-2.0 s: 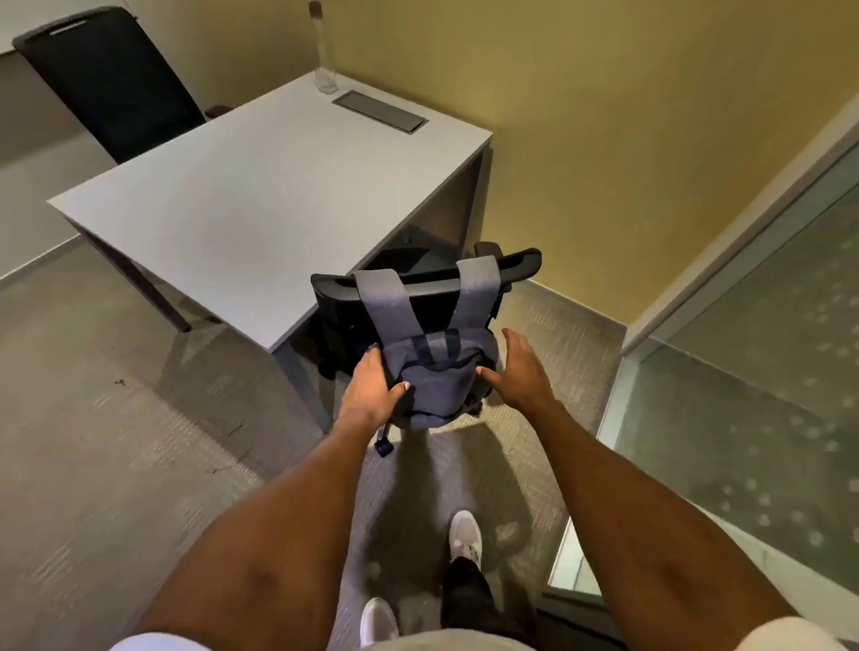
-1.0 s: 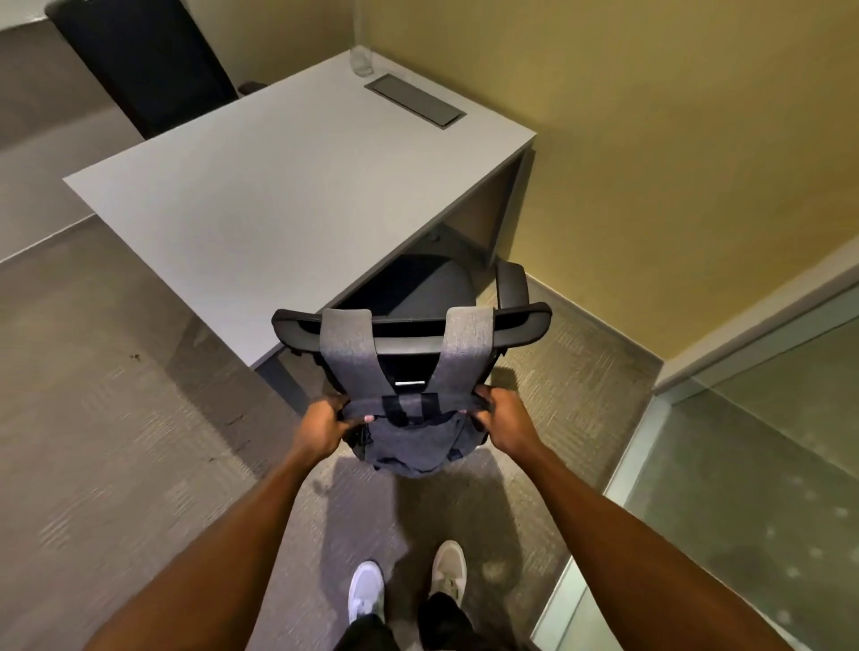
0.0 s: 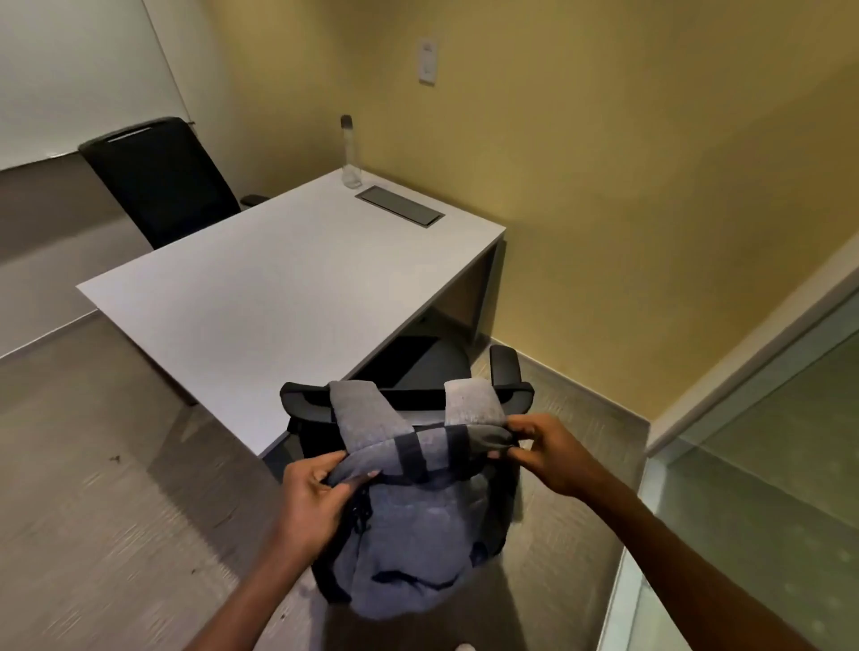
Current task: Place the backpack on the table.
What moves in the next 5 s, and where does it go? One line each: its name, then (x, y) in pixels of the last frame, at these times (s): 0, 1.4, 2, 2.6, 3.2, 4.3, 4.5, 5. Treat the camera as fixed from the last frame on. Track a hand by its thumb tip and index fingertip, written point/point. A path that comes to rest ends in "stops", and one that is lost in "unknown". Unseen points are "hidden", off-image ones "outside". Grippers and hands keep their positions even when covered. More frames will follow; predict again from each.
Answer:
gray backpack: (416, 513) (444, 549) (402, 558) (348, 560) (323, 608) (612, 497) (653, 454) (670, 323)
left hand: (373, 469)/(373, 464) (428, 502)/(427, 508) (398, 502)/(390, 516) (318, 508)/(319, 519) (300, 560)/(308, 545) (606, 447)/(608, 450) (643, 406)/(644, 408) (655, 267)/(659, 266)
right hand: (489, 453)/(485, 441) (525, 452)/(524, 468) (396, 396)/(397, 388) (311, 401)/(309, 393) (362, 489)/(356, 486) (686, 444)/(676, 423) (719, 402)/(712, 380) (727, 276)/(722, 252)

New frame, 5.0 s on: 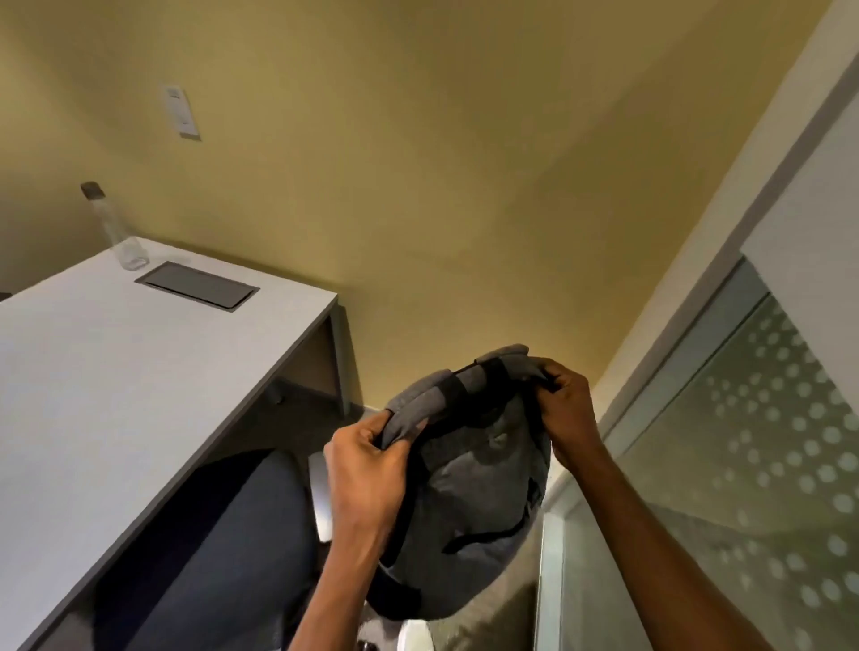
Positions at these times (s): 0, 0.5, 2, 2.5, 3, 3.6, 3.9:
gray backpack: (463, 486) (390, 341) (256, 243) (272, 236) stops
left hand: (417, 423)/(421, 421) (322, 303)/(331, 303) (205, 167)/(205, 163) (254, 187)/(239, 178) (283, 218)/(264, 195) (299, 234)/(277, 214) (321, 290)/(301, 268)
right hand: (531, 387)/(515, 362) (432, 275)/(418, 258) (272, 184)/(277, 183) (292, 182)/(301, 174) (310, 191)/(311, 171) (331, 220)/(334, 198) (368, 276)/(372, 255)

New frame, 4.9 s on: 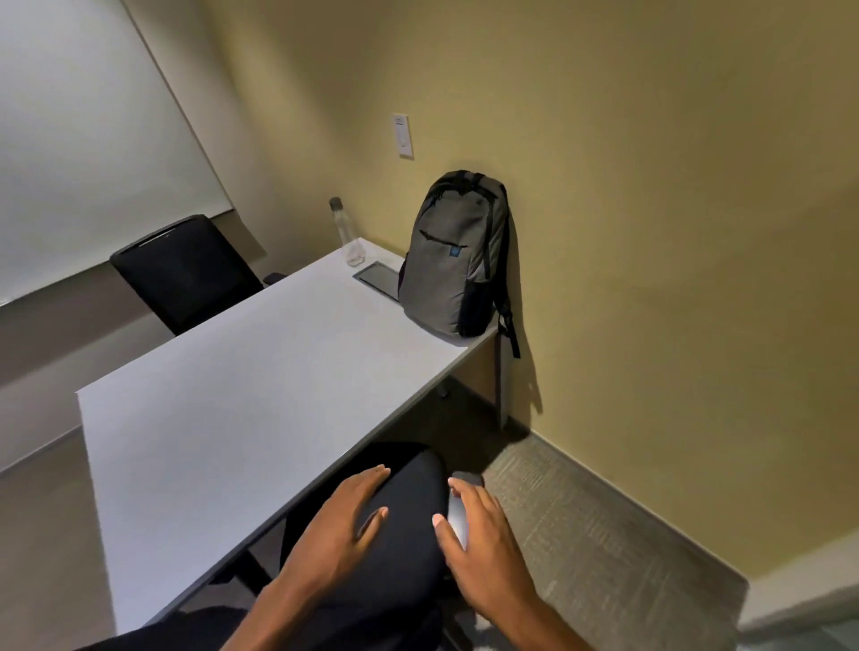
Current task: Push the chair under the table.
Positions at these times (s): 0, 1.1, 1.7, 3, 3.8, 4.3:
black office chair: (383, 591) outside outside (367, 508) (374, 451) (372, 445)
left hand: (386, 510)/(388, 467) outside outside (328, 492)/(326, 518) (334, 422)/(332, 452) (326, 421)/(326, 449)
right hand: (438, 512)/(451, 477) outside outside (374, 461)/(385, 447) (373, 396)/(382, 388) (369, 389)/(380, 385)

